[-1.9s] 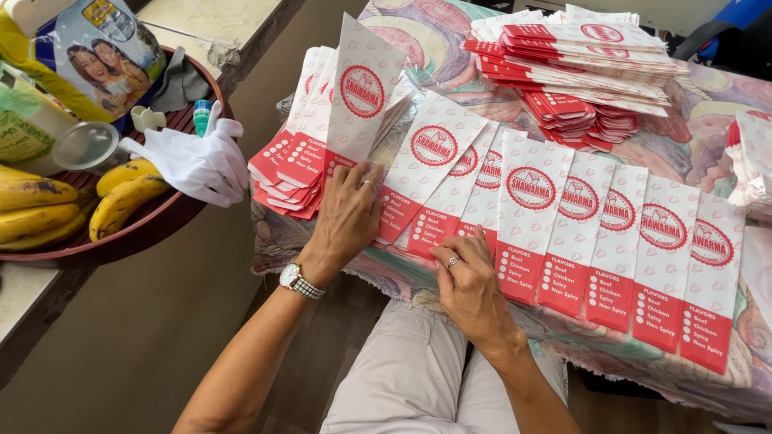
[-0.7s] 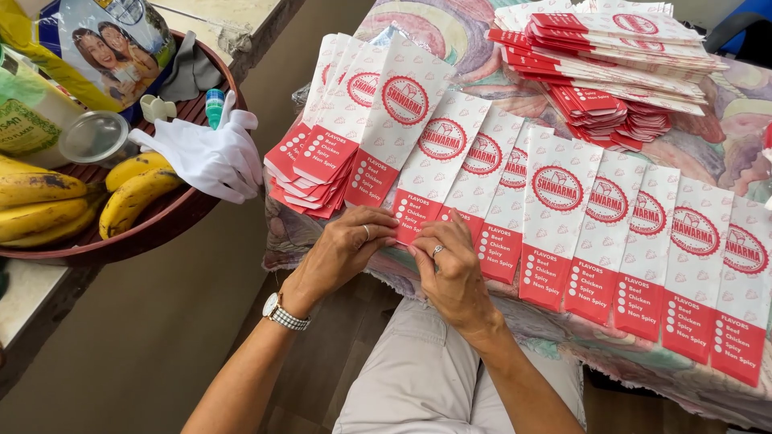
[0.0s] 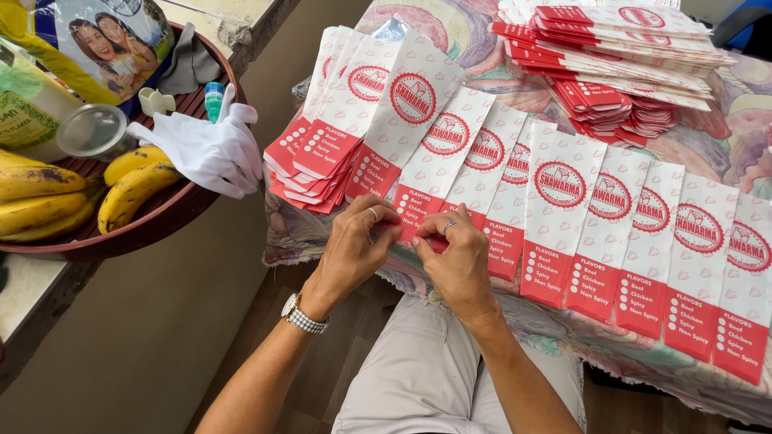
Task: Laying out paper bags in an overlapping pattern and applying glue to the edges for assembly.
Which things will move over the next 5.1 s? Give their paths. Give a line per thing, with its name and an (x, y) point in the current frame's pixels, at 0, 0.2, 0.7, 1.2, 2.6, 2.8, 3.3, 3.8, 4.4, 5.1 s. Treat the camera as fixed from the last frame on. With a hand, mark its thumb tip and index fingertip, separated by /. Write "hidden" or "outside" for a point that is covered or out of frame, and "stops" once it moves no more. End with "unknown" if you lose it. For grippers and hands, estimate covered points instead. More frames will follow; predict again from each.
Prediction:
red and white shawarma paper bag: (404, 121) (406, 122) (425, 147) (425, 155) (421, 151) (421, 152) (426, 152) (461, 164) stops
red and white shawarma paper bag: (440, 160) (444, 160) (444, 182) stops
left hand: (399, 229)/(397, 224) (380, 218)/(400, 223) (394, 227)/(395, 198) (347, 204)/(374, 196) (361, 209)/(353, 209) (362, 210)/(357, 205) (353, 207)/(360, 204) (347, 220)/(368, 224) (737, 353)/(738, 348) (710, 370)/(726, 347)
right hand: (411, 240)/(417, 236) (413, 240)/(415, 235) (415, 241)/(409, 227) (360, 236)/(374, 217) (372, 221)/(375, 225) (372, 222)/(377, 222) (376, 226)/(374, 219) (591, 272)/(597, 273) outside outside

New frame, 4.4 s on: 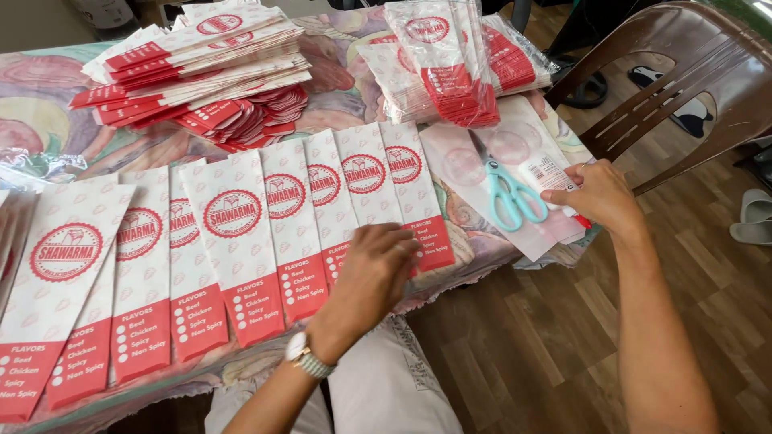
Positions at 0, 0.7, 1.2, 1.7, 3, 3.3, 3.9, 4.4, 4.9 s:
white glue bottle with red tip: (554, 183) (525, 223) (501, 230) (500, 231) (495, 236) (520, 235) (452, 244) (462, 245) (467, 243)
left hand: (417, 257)/(419, 250) (437, 268)/(437, 242) (431, 278)/(436, 239) (429, 276)/(436, 238) (410, 242)/(434, 243) (413, 244)/(433, 248) (392, 284)/(390, 264) (388, 298)/(389, 263) (390, 278)/(388, 264)
right hand: (544, 198)/(570, 172) (497, 246)/(523, 221) (476, 260)/(503, 235) (477, 258)/(504, 232) (469, 257)/(496, 235) (497, 253)/(526, 232) (442, 263)/(461, 236) (458, 262)/(475, 236) (465, 259)/(483, 233)

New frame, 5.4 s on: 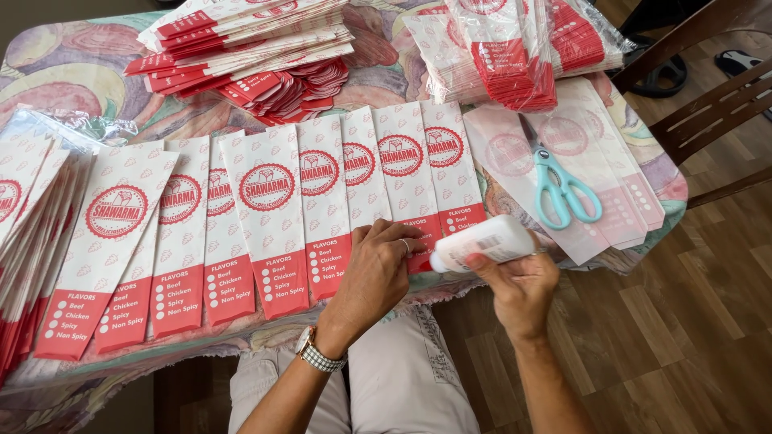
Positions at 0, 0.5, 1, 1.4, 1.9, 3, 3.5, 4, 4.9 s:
white glue bottle with red tip: (481, 245) (499, 244) (450, 249) (443, 250) (430, 252) (371, 262) (415, 254) (395, 259) (443, 248)
left hand: (406, 253)/(423, 254) (394, 247)/(418, 245) (378, 291)/(376, 270) (384, 285)/(377, 265) (371, 271)/(378, 263) (330, 311)/(331, 282) (332, 295)/(334, 278) (315, 280)/(334, 278) (347, 264)/(347, 262)
right hand: (473, 265)/(495, 239) (492, 255)/(521, 225) (444, 263)/(463, 237) (435, 267)/(453, 243) (420, 272)/(439, 248) (361, 279)/(379, 254) (410, 272)/(428, 248) (387, 277)/(405, 251) (438, 258)/(456, 224)

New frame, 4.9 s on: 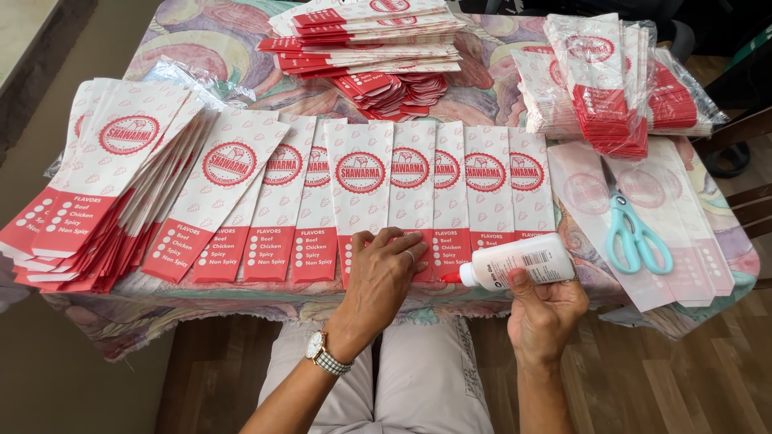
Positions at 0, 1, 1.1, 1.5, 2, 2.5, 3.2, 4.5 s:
white glue bottle with red tip: (519, 263) (431, 254) (419, 255) (429, 260) (448, 260) (428, 260) (448, 256) (377, 251)
left hand: (422, 258)/(422, 256) (359, 294)/(366, 262) (357, 300)/(365, 263) (363, 293)/(364, 263) (363, 287)/(366, 255) (349, 276)/(366, 259) (316, 260)/(328, 251) (313, 281)/(314, 269)
right hand: (514, 271)/(534, 244) (425, 267)/(443, 245) (411, 270)/(430, 246) (420, 273)/(438, 248) (442, 269)/(464, 248) (420, 270)/(442, 251) (443, 264)/(464, 244) (373, 265)/(390, 241)

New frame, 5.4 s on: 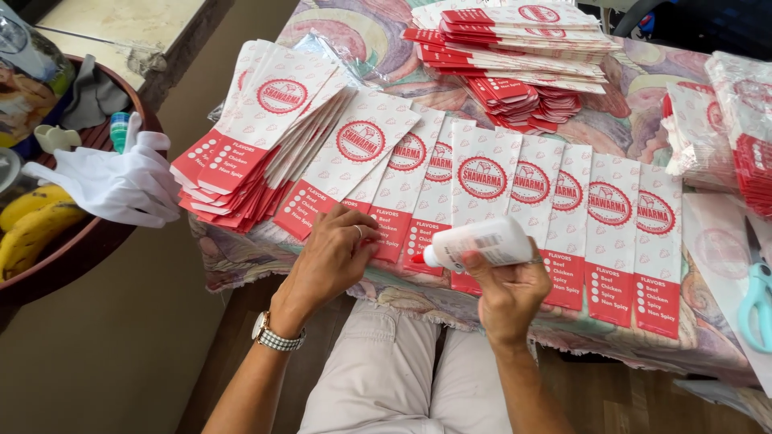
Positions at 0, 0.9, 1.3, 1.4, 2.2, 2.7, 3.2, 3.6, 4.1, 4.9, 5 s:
white glue bottle with red tip: (478, 245) (456, 239) (423, 233) (448, 240) (381, 216) (409, 217) (372, 215) (408, 215) (340, 198) (342, 201) (346, 198)
left hand: (372, 247)/(379, 246) (372, 253)/(376, 242) (359, 238)/(377, 244) (357, 238)/(375, 244) (324, 249)/(337, 228) (329, 245)/(335, 228) (319, 236)/(335, 229) (313, 226)/(336, 228) (289, 226)/(297, 220) (286, 231)/(294, 218) (293, 227)/(296, 217)
right hand: (472, 256)/(495, 239) (448, 251)/(470, 236) (413, 248)/(434, 230) (441, 252)/(462, 234) (369, 229)/(391, 213) (403, 226)/(423, 208) (363, 226)/(383, 211) (402, 222)/(426, 207) (330, 210)/(352, 196) (335, 213)/(354, 197) (338, 208)/(357, 192)

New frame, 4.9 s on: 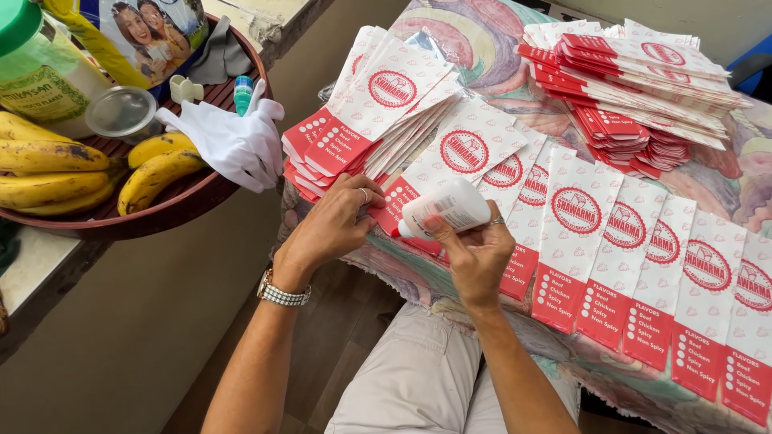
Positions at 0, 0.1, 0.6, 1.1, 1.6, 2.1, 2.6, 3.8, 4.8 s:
red and white shawarma paper bag: (449, 168) (449, 167) (450, 167) (454, 170) (462, 172) (491, 178) stops
white glue bottle with red tip: (444, 210) (449, 208) (418, 193) (463, 212) (426, 196) (545, 241) outside outside outside
left hand: (371, 226)/(380, 215) (377, 223)/(381, 214) (371, 209)/(378, 211) (367, 207)/(381, 212) (372, 215)/(381, 212) (340, 211)/(353, 199) (497, 251)/(518, 236) (744, 402)/(740, 396) (698, 367)/(715, 368)
right hand: (430, 220)/(452, 207) (435, 216)/(457, 204) (402, 202)/(425, 194) (450, 216)/(471, 210) (411, 208)/(437, 199) (556, 246)/(565, 226) outside outside (755, 392)/outside

